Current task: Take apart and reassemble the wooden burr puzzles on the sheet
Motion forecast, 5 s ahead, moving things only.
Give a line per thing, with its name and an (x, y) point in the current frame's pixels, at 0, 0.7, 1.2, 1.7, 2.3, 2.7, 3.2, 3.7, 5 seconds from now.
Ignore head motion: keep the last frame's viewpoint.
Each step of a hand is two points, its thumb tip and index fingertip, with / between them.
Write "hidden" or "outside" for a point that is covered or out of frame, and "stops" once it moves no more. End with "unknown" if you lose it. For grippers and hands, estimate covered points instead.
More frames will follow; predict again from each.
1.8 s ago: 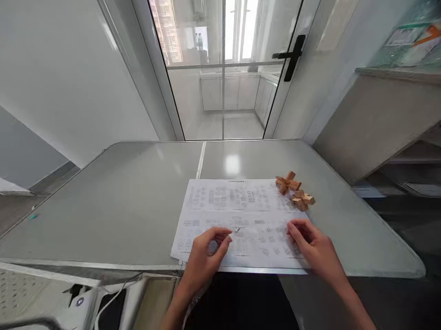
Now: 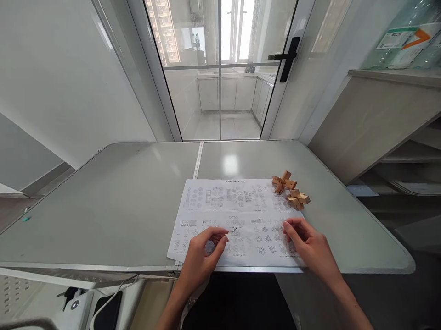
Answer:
dark wooden slat with cross notch: (285, 182) (283, 183) (261, 193) (231, 241) (231, 244) (232, 245) (232, 245) (229, 241) (245, 224)
dark wooden slat with closed slot: (283, 182) (282, 182) (262, 194) (232, 243) (232, 246) (232, 247) (233, 247) (230, 246) (225, 248)
dark wooden slat with side notch: (283, 182) (281, 183) (263, 193) (232, 241) (232, 244) (232, 246) (233, 246) (229, 241) (221, 235)
left hand: (226, 238)/(229, 235) (226, 238)/(229, 235) (226, 238)/(228, 231) (238, 271)/(227, 220) (239, 274)/(230, 226) (241, 273)/(231, 227) (242, 275)/(232, 229) (241, 275)/(229, 227) (235, 265)/(225, 223)
right hand: (284, 224)/(284, 229) (292, 180)/(298, 181) (273, 192)/(270, 195) (241, 235)/(240, 241) (240, 238)/(239, 243) (241, 239)/(239, 243) (240, 239)/(239, 243) (238, 234)/(237, 238) (254, 220)/(252, 224)

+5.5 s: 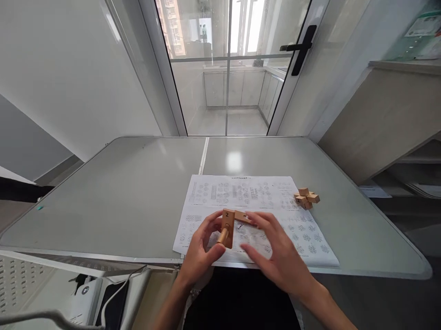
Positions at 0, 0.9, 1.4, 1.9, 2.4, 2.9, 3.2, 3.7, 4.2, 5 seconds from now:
dark wooden slat with cross notch: (245, 218) (245, 218) (245, 218) (245, 218) (245, 218) (250, 219) (253, 219) hidden hidden (201, 187)
dark wooden slat with closed slot: (227, 227) (251, 216) (249, 203) (258, 198) (248, 206) (255, 210) (259, 212) hidden hidden (203, 180)
dark wooden slat with side notch: (223, 237) (242, 225) (241, 229) (244, 230) (247, 231) (251, 228) (254, 225) (209, 205) (203, 200) (195, 194)
left hand: (225, 247)/(225, 213) (253, 236)/(247, 211) (248, 220)/(255, 199) (246, 213)/(247, 229) (248, 233)/(257, 218) (261, 238)/(263, 204) (263, 225)/(264, 205) (238, 197)/(237, 192) (220, 185)/(218, 181) (239, 225)/(243, 223)
right hand: (245, 242)/(244, 214) (252, 230)/(242, 210) (253, 221)/(244, 204) (262, 210)/(258, 192) (261, 209)/(254, 207) (264, 208)/(254, 208) (268, 207)/(258, 202) (271, 207)/(261, 202) (270, 208)/(260, 205) (267, 209)/(259, 207)

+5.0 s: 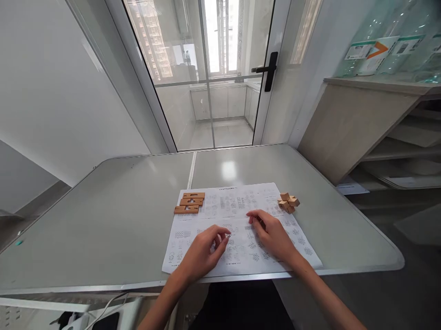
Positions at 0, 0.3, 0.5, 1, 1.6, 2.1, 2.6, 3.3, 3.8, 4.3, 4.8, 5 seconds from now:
light wooden notched block: (288, 203) (288, 203) (288, 203) (288, 203) (288, 203) (277, 202) (229, 236) (222, 236) (224, 241) stops
light wooden notched block: hidden hidden hidden hidden hidden hidden (231, 233) (222, 231) (225, 244) (225, 244) (226, 247) (225, 248)
left hand: (226, 239)/(231, 236) (215, 231)/(218, 233) (218, 234)/(220, 236) (216, 234)/(219, 237) (216, 234)/(218, 236) (216, 234)/(219, 237) (221, 241)/(221, 230) (226, 246)/(219, 222) (231, 253)/(226, 227) (231, 256)/(224, 226) (234, 258)/(226, 228) (234, 259)/(226, 228)
right hand: (253, 219)/(246, 218) (253, 217)/(248, 214) (260, 212)/(257, 206) (269, 206)/(273, 200) (272, 207)/(276, 199) (264, 209)/(265, 207) (235, 242)/(241, 254) (229, 243)/(228, 235) (233, 240)/(232, 231) (230, 244)/(229, 245) (231, 246)/(231, 251) (232, 248)/(232, 255)

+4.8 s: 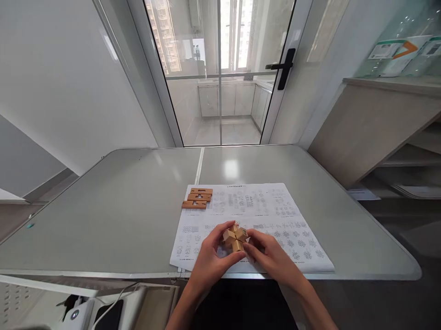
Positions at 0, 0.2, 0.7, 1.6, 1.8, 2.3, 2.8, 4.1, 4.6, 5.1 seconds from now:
light wooden notched block: (235, 238) (235, 239) (236, 243) (233, 247) (234, 242) (220, 229) (189, 223) stops
light wooden block with narrow neck: (239, 237) (239, 237) (241, 241) (239, 247) (239, 244) (239, 241) (233, 240) (225, 258) (187, 279) (186, 277)
light wooden notched block: (236, 242) (236, 243) (238, 246) (237, 237) (238, 235) (239, 234) (237, 234) (222, 251) (197, 256) (193, 258)
left hand: (246, 253)/(237, 223) (246, 254)/(237, 224) (248, 263)/(240, 227) (247, 260)/(235, 220) (247, 256)/(235, 222) (226, 235)/(215, 215) (197, 225)/(184, 211) (226, 234)/(224, 228) (201, 239)/(200, 231) (195, 244)/(196, 237)
right hand: (242, 242)/(241, 247) (242, 243)/(242, 250) (244, 246)/(242, 256) (244, 245)/(242, 243) (244, 244)/(243, 242) (244, 242)/(242, 239) (242, 242)/(242, 240) (236, 263)/(228, 259) (207, 280)/(191, 285) (203, 278)/(189, 282)

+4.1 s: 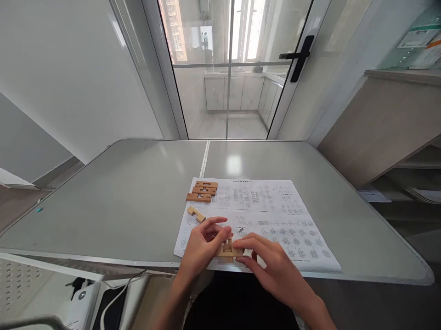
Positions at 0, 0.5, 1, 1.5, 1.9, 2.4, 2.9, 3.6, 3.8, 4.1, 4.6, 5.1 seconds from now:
light wooden block with narrow neck: (231, 251) (192, 269) (192, 267) (197, 263) (192, 280) hidden hidden (214, 216) (208, 211) (198, 211) stops
light wooden notched block: (227, 244) (203, 248) (198, 249) (198, 245) (204, 253) (198, 291) (188, 257) (180, 229) (181, 225) (188, 230) (188, 224) (188, 224)
left hand: (232, 227)/(229, 222) (206, 231)/(205, 223) (201, 236)/(201, 228) (202, 237)/(202, 230) (206, 242)/(209, 241) (211, 274)/(220, 282) (203, 277)/(205, 301) (179, 238)/(177, 233) (182, 232)/(180, 230) (196, 230)/(187, 217) (179, 229)/(174, 221) (176, 232)/(178, 231)
right hand: (241, 257)/(233, 253) (214, 272)/(197, 276) (208, 270)/(194, 272) (214, 266)/(198, 261) (213, 286)/(193, 280) unknown

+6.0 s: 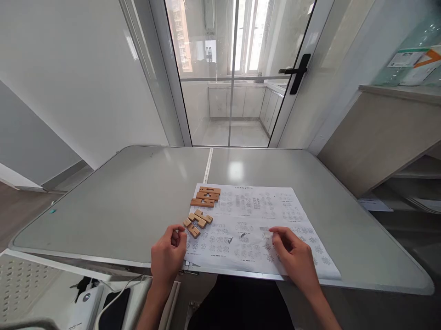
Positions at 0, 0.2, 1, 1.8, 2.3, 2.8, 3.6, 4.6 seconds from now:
dark wooden slat with cross notch: (207, 196) (207, 196) (207, 196) (207, 196) (207, 196) (207, 196) (209, 195) (251, 216)
dark wooden slat with closed slot: (210, 190) (210, 190) (210, 190) (210, 190) (210, 190) (210, 190) (212, 189) (250, 207)
dark wooden slat with side notch: (203, 203) (203, 203) (203, 203) (203, 203) (203, 203) (203, 203) (205, 202) (252, 224)
left hand: (181, 233)/(184, 232) (182, 232)/(184, 232) (183, 233)/(184, 232) (184, 234)/(186, 233) (184, 234)/(186, 233) (184, 234)/(186, 234) (209, 206)/(211, 187) (256, 232)/(251, 211)

